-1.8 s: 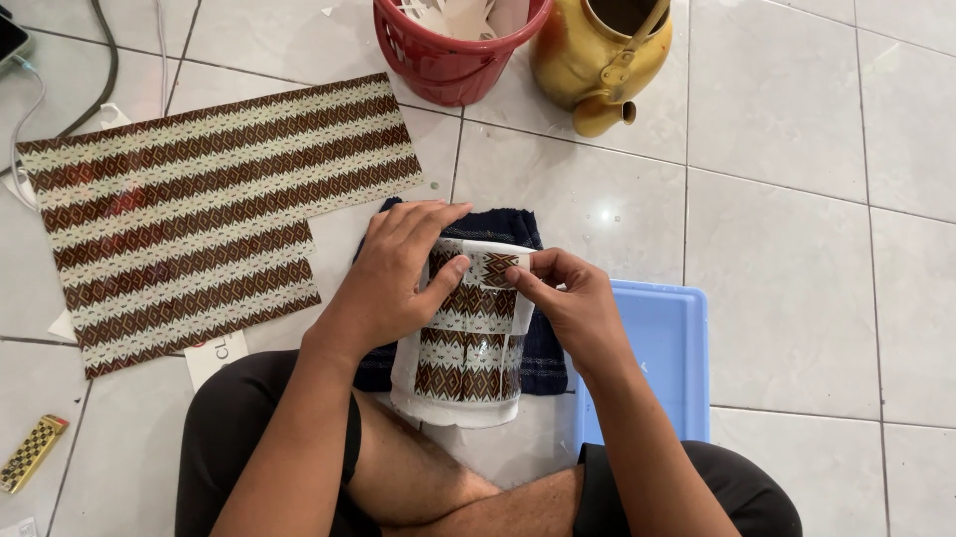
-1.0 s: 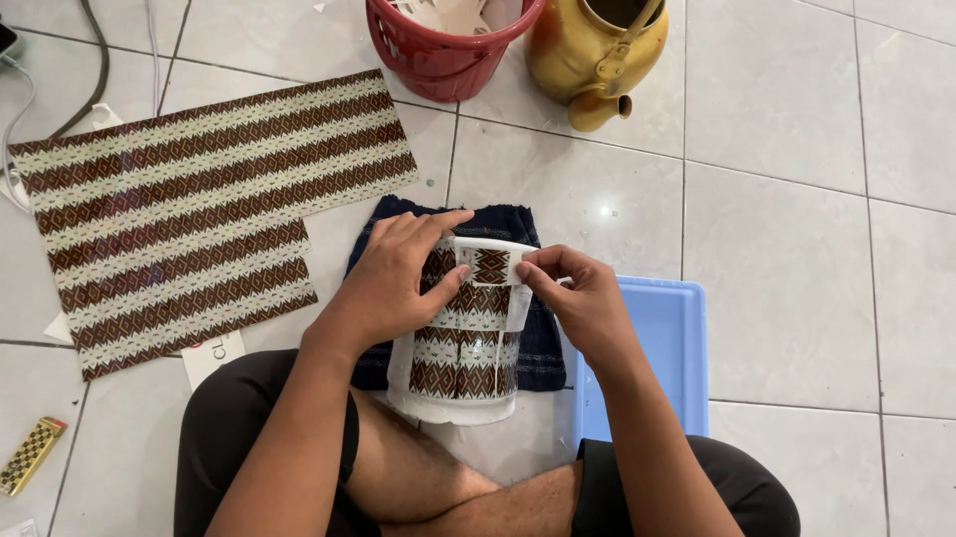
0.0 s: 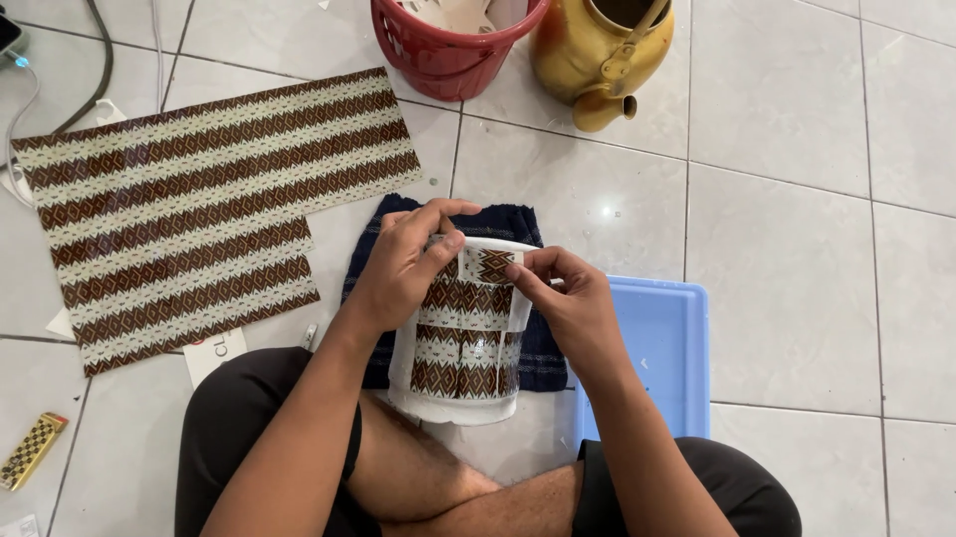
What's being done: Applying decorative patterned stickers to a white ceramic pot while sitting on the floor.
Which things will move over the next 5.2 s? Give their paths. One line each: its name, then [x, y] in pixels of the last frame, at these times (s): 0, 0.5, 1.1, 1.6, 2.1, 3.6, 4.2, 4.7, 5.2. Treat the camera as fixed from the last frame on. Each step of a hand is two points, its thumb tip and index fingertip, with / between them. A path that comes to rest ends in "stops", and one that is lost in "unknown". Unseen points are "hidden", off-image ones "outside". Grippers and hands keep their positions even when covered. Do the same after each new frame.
left hand: [463, 233]/[480, 211] [450, 237]/[467, 217] [458, 235]/[472, 221] [476, 263]/[483, 223] [479, 270]/[481, 217] [469, 264]/[474, 219] stops
right hand: [506, 268]/[512, 272] [506, 269]/[509, 272] [507, 268]/[510, 271] [504, 267]/[507, 268] [514, 261]/[514, 265] [524, 257]/[524, 259] stops

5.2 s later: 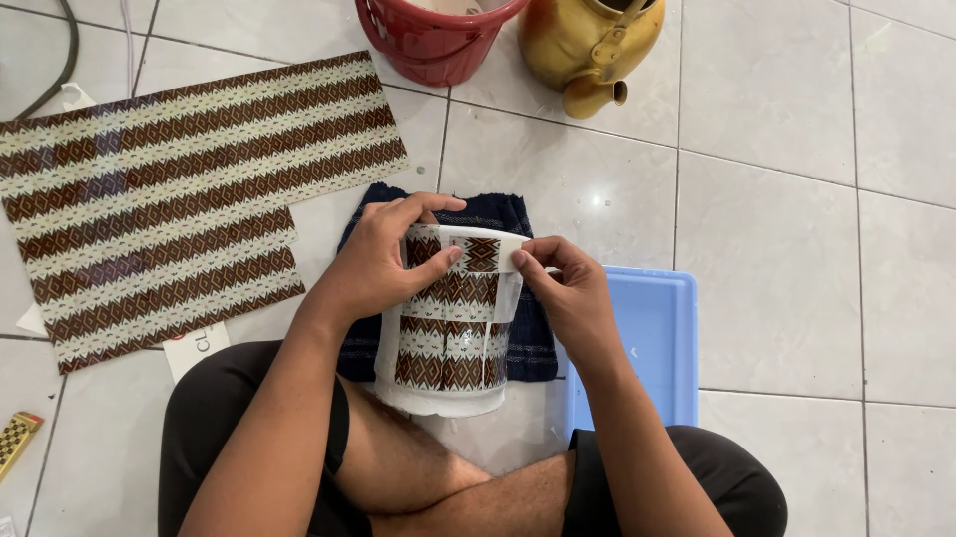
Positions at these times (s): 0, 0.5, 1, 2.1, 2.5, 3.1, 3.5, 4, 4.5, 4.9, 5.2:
small white backing paper: [509, 255] [520, 254] [534, 261] [505, 257] [499, 261] [613, 254] [598, 356] [551, 373] [557, 363] [547, 348] [545, 346]
left hand: [459, 257]/[461, 205] [458, 256]/[459, 207] [485, 255]/[467, 200] [462, 251]/[464, 192] [473, 256]/[475, 194] [461, 263]/[460, 206] [488, 365]/[488, 301] [468, 284]/[467, 231] [484, 265]/[477, 231] [486, 263]/[484, 239] [484, 261]/[484, 239]
right hand: [512, 253]/[512, 256] [535, 254]/[539, 257] [552, 254]/[553, 260] [502, 265]/[523, 275] [498, 272]/[518, 281] [606, 266]/[622, 277] [594, 368]/[603, 377] [553, 386]/[564, 384] [557, 366]/[573, 381] [548, 353]/[563, 365] [547, 351]/[559, 363]

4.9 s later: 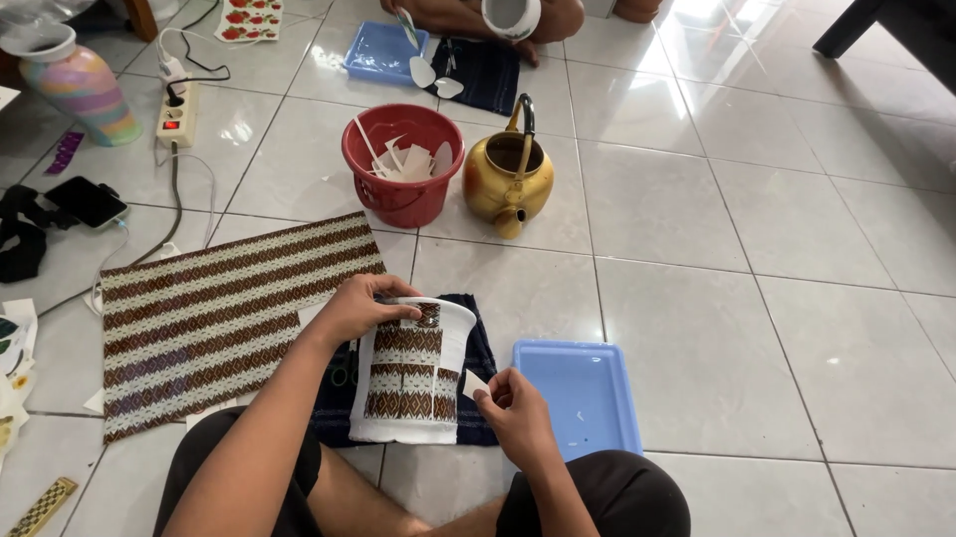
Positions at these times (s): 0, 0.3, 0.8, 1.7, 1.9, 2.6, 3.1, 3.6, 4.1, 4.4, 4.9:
small white backing paper: [476, 386] [474, 384] [471, 385] [468, 385] [467, 386] [466, 385] [466, 385] [467, 383] [479, 364] [480, 362] [490, 356]
left hand: [421, 317]/[422, 304] [419, 315]/[420, 303] [415, 303]/[414, 301] [403, 304]/[399, 302] [405, 306]/[399, 302] [411, 305]/[407, 305] [411, 308]/[407, 302] [407, 306]/[403, 305] [409, 311]/[401, 311] [409, 321]/[419, 282] [412, 317]/[424, 273]
right hand: [478, 390]/[490, 399] [476, 388]/[487, 397] [474, 388]/[484, 397] [471, 389]/[481, 398] [469, 389]/[480, 398] [470, 390]/[481, 399] [469, 390]/[480, 399] [470, 386]/[481, 394] [483, 370]/[492, 375] [485, 369]/[494, 374] [495, 359]/[502, 365]

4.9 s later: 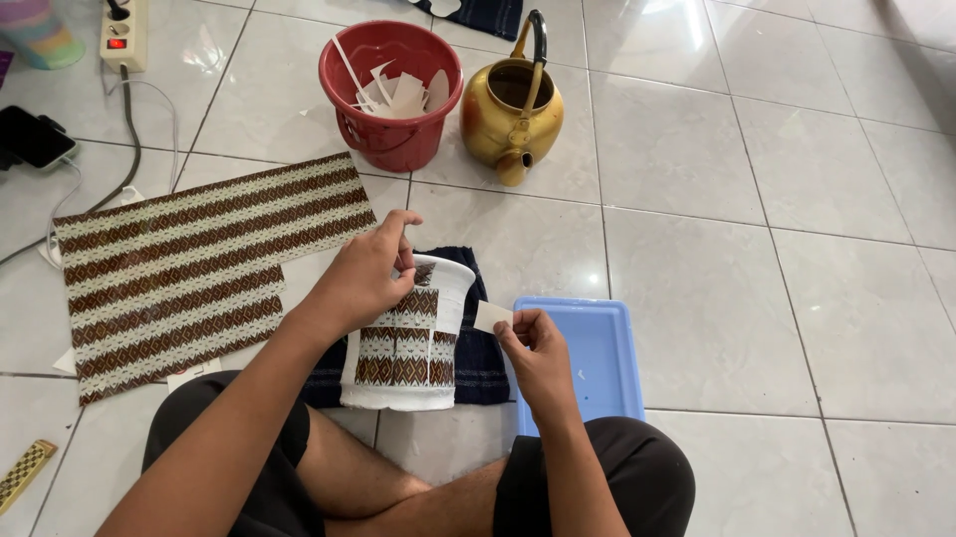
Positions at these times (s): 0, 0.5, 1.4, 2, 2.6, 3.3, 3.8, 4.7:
small brown patterned decal: [420, 272] [495, 310] [503, 309] [503, 309] [516, 311] [517, 319] [572, 330] [557, 352]
small white backing paper: [493, 318] [525, 300] [525, 314] [522, 317] [524, 322] [528, 334] [580, 340] [568, 358]
left hand: [407, 276]/[419, 226] [479, 306]/[498, 247] [485, 311]/[453, 218] [489, 313]/[468, 246] [501, 309]/[480, 244] [476, 290]/[461, 265] [125, 351]/[250, 333] [127, 343]/[235, 320]
right hand: [498, 321]/[505, 327] [539, 310]/[540, 303] [546, 317]/[541, 313] [539, 319]/[538, 316] [539, 324]/[538, 321] [537, 328]/[539, 326] [587, 331]/[597, 337] [559, 345]/[569, 351]

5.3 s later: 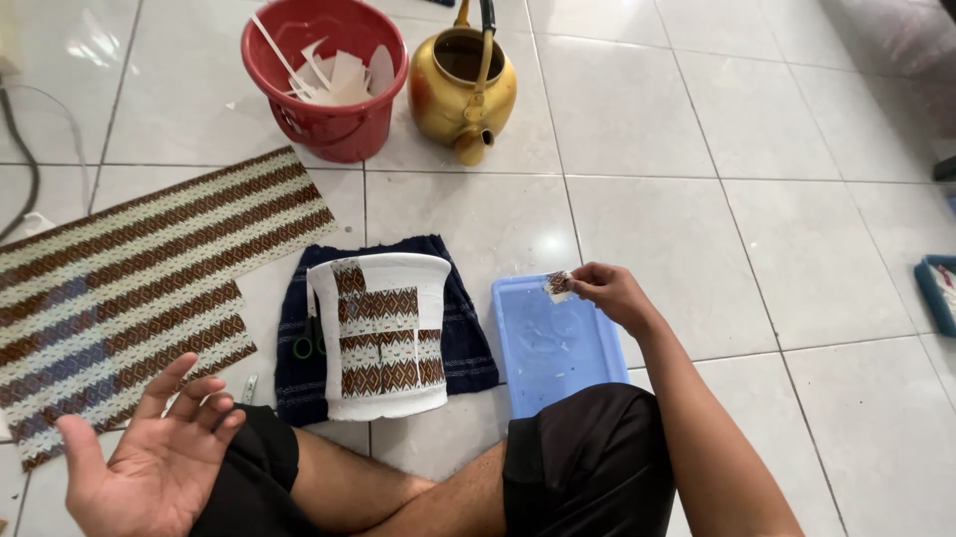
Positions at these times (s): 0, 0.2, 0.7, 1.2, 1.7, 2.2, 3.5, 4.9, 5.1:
small brown patterned decal: [557, 283] [559, 271] [556, 282] [517, 369] [486, 366] [434, 282] [399, 263] [389, 266] [384, 245]
left hand: [58, 416]/[191, 360] [45, 426]/[191, 364] [438, 383]/[425, 342] [529, 384]/[496, 390] [478, 385]/[444, 353] [418, 287]/[387, 222] [348, 253]/[354, 226] [382, 262]/[374, 259] [373, 244]/[368, 245]
right hand: [570, 283]/[569, 287] [577, 274]/[575, 276] [569, 313]/[568, 299] [537, 397]/[533, 389] [512, 378]/[510, 370] [445, 283]/[445, 288] [411, 264]/[414, 262] [405, 268]/[408, 263] [399, 261]/[402, 253]

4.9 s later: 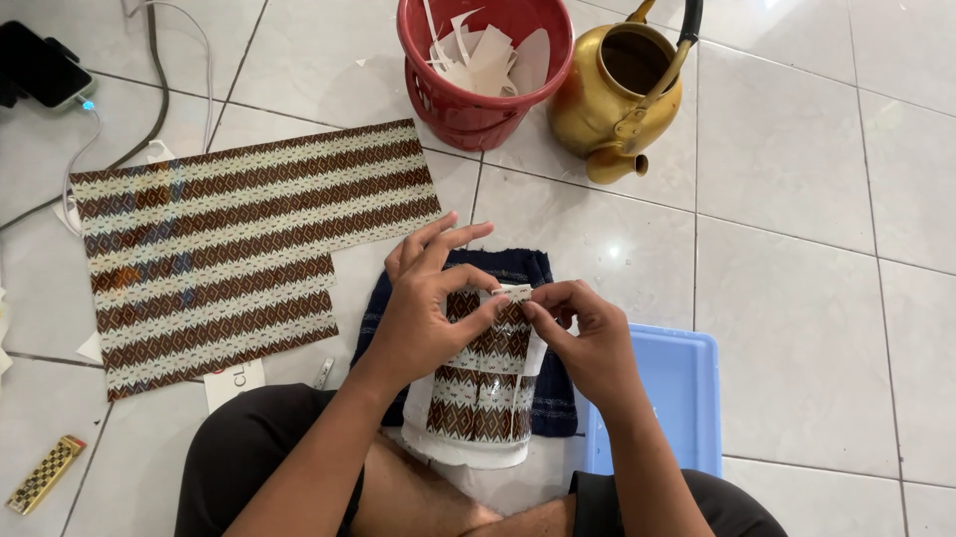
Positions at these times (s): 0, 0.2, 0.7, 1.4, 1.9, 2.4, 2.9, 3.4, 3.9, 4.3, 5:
small brown patterned decal: [511, 304] [514, 283] [517, 306] [527, 298] [522, 271] [510, 296] [503, 296] [511, 295] [523, 327] [531, 288] [521, 302]
left hand: [509, 303]/[498, 296] [506, 283]/[498, 280] [506, 296]/[513, 261] [512, 298]/[520, 215] [507, 273]/[489, 194] [495, 288]/[501, 251] [499, 303]/[504, 266] [511, 324]/[511, 271] [517, 323]/[513, 316] [515, 303]/[503, 293] [486, 295]/[490, 286]
right hand: [525, 309]/[529, 303] [524, 303]/[527, 292] [536, 307]/[537, 298] [537, 284]/[539, 267] [534, 274]/[541, 274] [520, 297]/[528, 303] [518, 308]/[524, 262] [528, 314]/[528, 271] [541, 326]/[546, 241] [528, 302]/[530, 299] [529, 312]/[534, 311]

